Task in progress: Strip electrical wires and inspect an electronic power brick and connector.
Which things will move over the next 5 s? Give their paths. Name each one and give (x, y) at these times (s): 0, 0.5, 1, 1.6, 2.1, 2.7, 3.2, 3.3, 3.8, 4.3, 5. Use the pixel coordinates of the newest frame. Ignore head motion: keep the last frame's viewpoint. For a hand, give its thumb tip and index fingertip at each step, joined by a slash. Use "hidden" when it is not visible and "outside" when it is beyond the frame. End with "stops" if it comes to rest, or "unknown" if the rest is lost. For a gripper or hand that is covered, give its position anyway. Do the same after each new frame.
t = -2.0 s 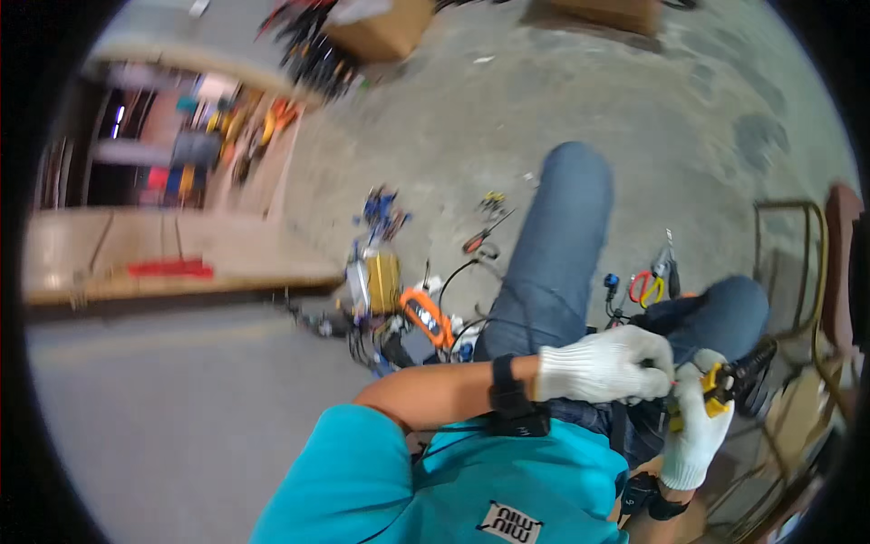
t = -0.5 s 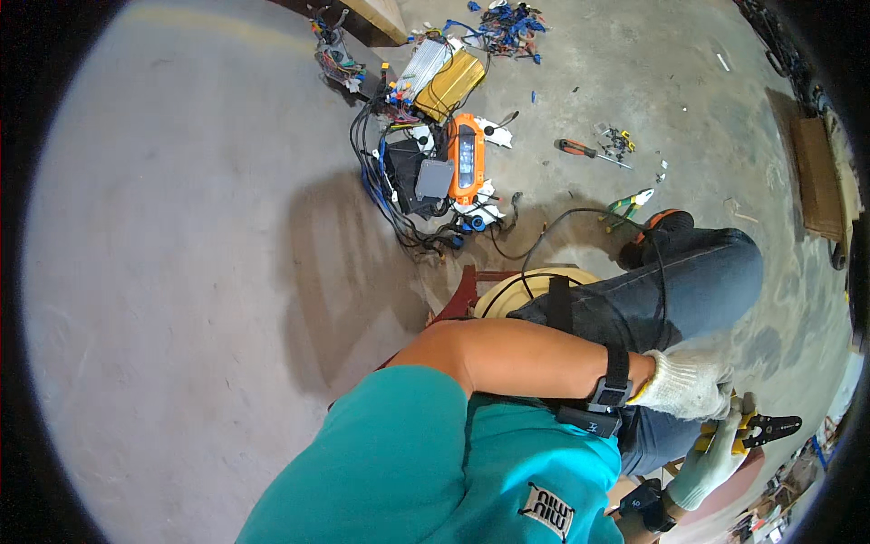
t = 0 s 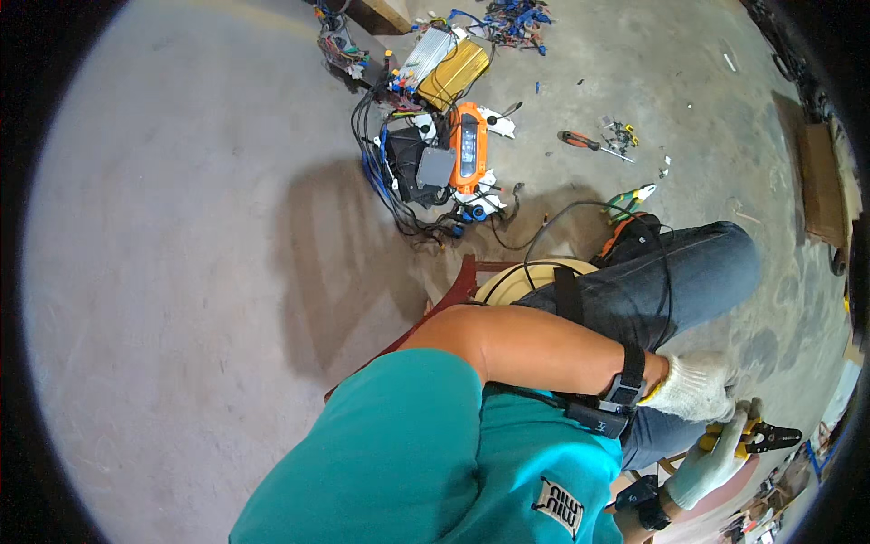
yellow-handled wire stripper: (750, 437) (732, 456) (726, 452) (723, 447) (715, 436) (721, 442) (716, 445) (717, 444) (710, 452) (711, 456) (716, 460)
black cable with blue connector: hidden hidden hidden hidden (697, 410) (702, 406) (700, 413) (700, 413) (684, 432) (685, 439) (722, 402)
left hand: (721, 406)/(713, 405) (714, 432)/(706, 429) (711, 433)/(703, 430) (705, 421)/(698, 421) (695, 412)/(687, 411) (699, 399)/(683, 399) (698, 407)/(683, 408) (694, 412)/(680, 410) (681, 440)/(659, 441) (689, 438)/(667, 438) (726, 407)/(714, 405)
right hand: (740, 420)/(754, 402) (704, 448)/(732, 433) (718, 445)/(724, 423) (720, 435)/(727, 414) (707, 422)/(715, 413) (715, 431)/(724, 415) (710, 430)/(717, 417) (708, 429)/(713, 421) (702, 435)/(711, 424) (703, 441)/(712, 430) (713, 445)/(719, 428)

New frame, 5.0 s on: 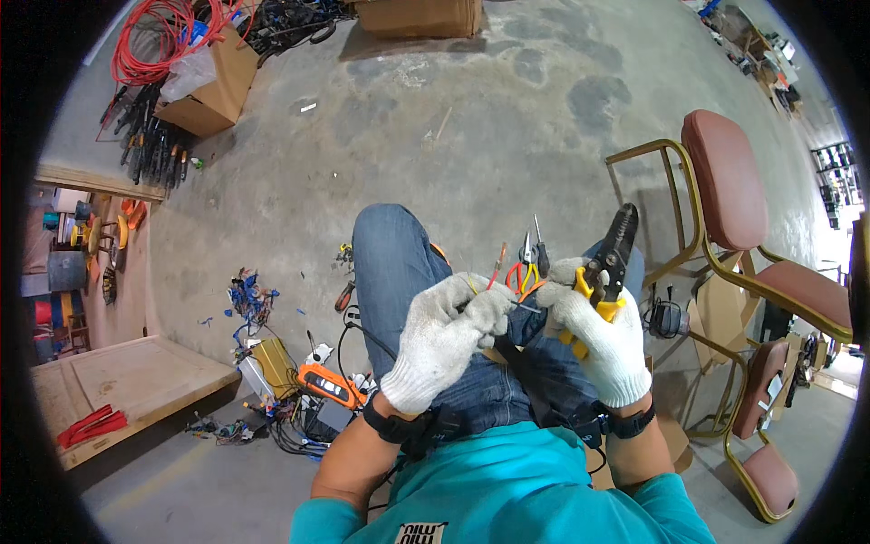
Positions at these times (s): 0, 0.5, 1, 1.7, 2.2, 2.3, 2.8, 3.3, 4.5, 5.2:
yellow-handled wire stripper: (604, 280) (581, 291) (577, 288) (625, 260) (566, 300) (540, 303) (539, 278) (532, 285) (667, 273) (693, 267)
black cable with blue connector: (498, 292) (493, 297) (506, 304) (497, 261) (471, 264) (453, 256) (480, 317) (527, 339) (547, 293) (557, 307)
left hand: (497, 293)/(506, 299) (492, 295)/(501, 300) (508, 309)/(511, 308) (508, 272)/(513, 263) (471, 187)/(484, 183) (407, 186)/(425, 173) (228, 476)/(272, 482) unknown
right hand: (559, 303)/(557, 275) (536, 322)/(532, 290) (535, 319)/(533, 287) (595, 267)/(586, 244) (568, 280)/(558, 283) (530, 271)/(518, 291) (550, 245)/(521, 255) (525, 256)/(513, 263) (688, 250)/(678, 241) (676, 262)/(666, 235)

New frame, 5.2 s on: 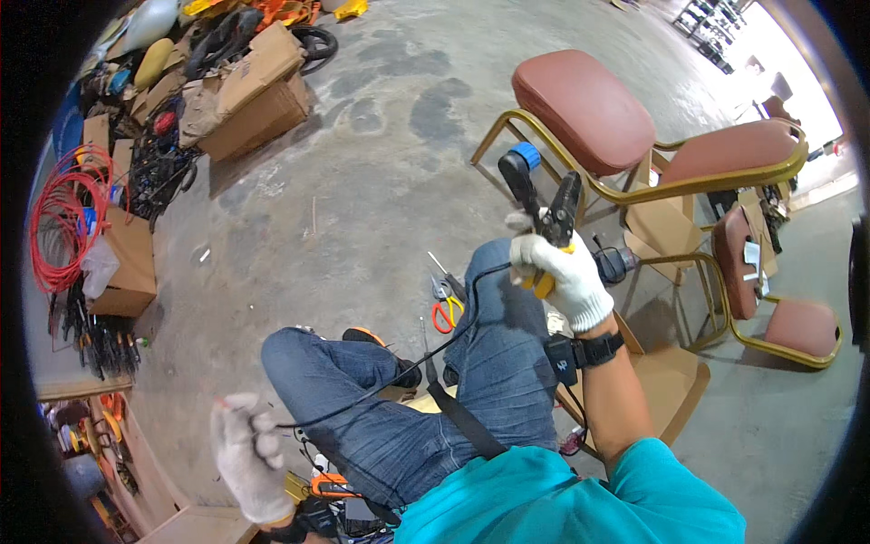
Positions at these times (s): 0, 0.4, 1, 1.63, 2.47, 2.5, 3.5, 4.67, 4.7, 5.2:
yellow-handled wire stripper: (556, 238) (468, 320) (419, 399) (413, 404) (413, 390) (413, 390) (419, 346) (413, 352) (410, 354) (413, 371)
black cable with blue connector: (415, 364) (347, 296) (407, 266) (395, 255) (379, 277) (379, 278) (375, 282) (376, 289) (376, 290) (345, 299)
left hand: (228, 406)/(241, 400) (323, 336)/(316, 317) (318, 353)/(327, 318) (315, 370)/(325, 325) (305, 369)/(317, 327) (303, 368)/(315, 328) (300, 356)/(305, 324) (265, 368)/(273, 339) (261, 369)/(270, 339) (199, 391)/(208, 358)
right hand: (530, 247)/(511, 224) (440, 336)/(427, 303) (416, 391)/(380, 360) (416, 390)/(377, 363) (403, 405)/(381, 366) (402, 406)/(382, 368) (395, 383)/(404, 354) (398, 382)/(403, 359) (399, 384)/(403, 361) (404, 384)/(395, 349)

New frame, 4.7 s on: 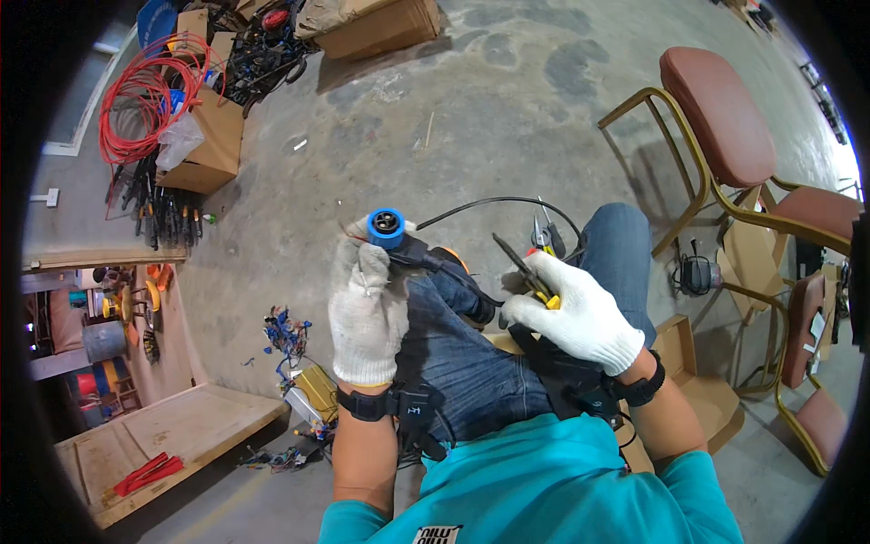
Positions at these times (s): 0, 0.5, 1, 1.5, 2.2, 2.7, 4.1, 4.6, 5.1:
yellow-handled wire stripper: (531, 279) (528, 297) (576, 290) (547, 303) (556, 292) (583, 278) (594, 265) (603, 274) (574, 279)
black cable with blue connector: (523, 200) (485, 200) (442, 229) (437, 223) (443, 244) (485, 309) (470, 354) (483, 347) (461, 292)
left hand: (368, 247)/(384, 220) (278, 259)/(300, 226) (290, 255)/(311, 230) (295, 262)/(316, 230) (311, 251)/(333, 226) (316, 241)/(325, 226) (258, 271)/(292, 245) (270, 268)/(291, 227) (329, 251)/(331, 219)
right hand: (512, 306)/(517, 285) (514, 308)/(518, 268) (553, 320)/(548, 294) (532, 325)/(538, 301) (538, 321)/(537, 293) (559, 290)/(551, 273) (575, 262)/(568, 251) (592, 249)/(579, 250) (559, 263)/(555, 269)

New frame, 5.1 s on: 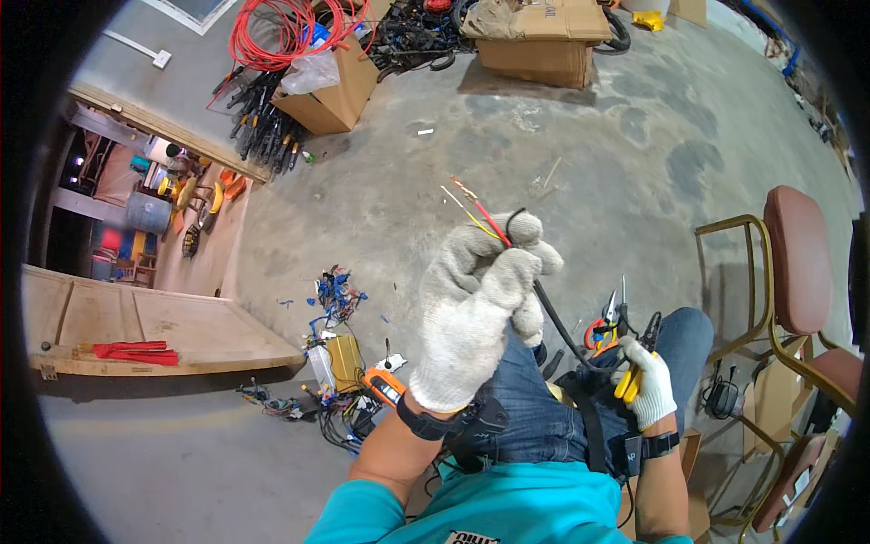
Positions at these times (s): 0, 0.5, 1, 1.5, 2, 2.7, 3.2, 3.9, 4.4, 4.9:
yellow-handled wire stripper: (639, 360) (618, 358) (617, 362) (643, 356) (681, 345) (693, 346) (693, 339) (672, 338) (672, 334) (692, 359)
black cable with blue connector: (564, 333) (574, 341) (565, 352) (577, 353) (602, 316) (625, 356) (630, 377) (630, 384) (621, 369) (624, 341)
left hand: (523, 255)/(527, 228) (574, 280)/(568, 256) (594, 291)/(586, 263) (596, 297)/(588, 272) (607, 326)/(602, 302) (616, 368)/(618, 353) (618, 387)/(623, 367) (622, 388)/(631, 358) (616, 377)/(611, 347) (614, 344)/(601, 323)
right hand: (633, 342)/(627, 345) (604, 356)/(604, 359) (602, 355)/(602, 360) (630, 350)/(627, 348) (663, 341)/(659, 326) (663, 348)/(661, 323) (674, 345)/(664, 309) (651, 346)/(643, 319) (652, 330)/(647, 310) (647, 369)/(669, 329)

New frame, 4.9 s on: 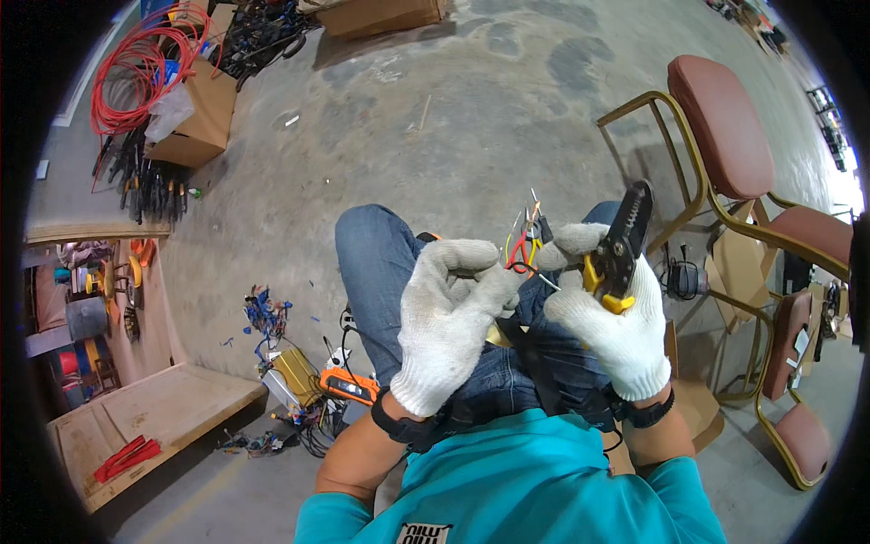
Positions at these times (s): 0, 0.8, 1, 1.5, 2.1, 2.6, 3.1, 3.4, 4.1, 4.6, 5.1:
yellow-handled wire stripper: (612, 267) (607, 264) (611, 255) (611, 263) (616, 271) (624, 270) (629, 253) (625, 250) (625, 256) (628, 258) (649, 253)
black cable with blue connector: (517, 269) (516, 291) (515, 283) (530, 276) (530, 275) (538, 270) (529, 253) (542, 262) (549, 265) (542, 261) (566, 267)
left hand: (507, 276)/(485, 256) (516, 299)/(536, 297) (516, 289)/(533, 288) (523, 285)/(541, 293) (519, 282)/(539, 300) (528, 276)/(544, 298) (513, 261)/(543, 276) (524, 270)/(553, 288) (532, 274)/(555, 294) (525, 265)/(549, 290) (550, 283)/(565, 302)
right hand: (554, 295)/(569, 239) (560, 270)/(561, 236) (560, 262)/(561, 226) (566, 266)/(569, 236) (567, 273)/(574, 238) (576, 274)/(580, 243) (587, 253)/(599, 202) (579, 254)/(586, 218) (581, 262)/(586, 229) (582, 272)/(587, 230) (605, 260)/(609, 228)

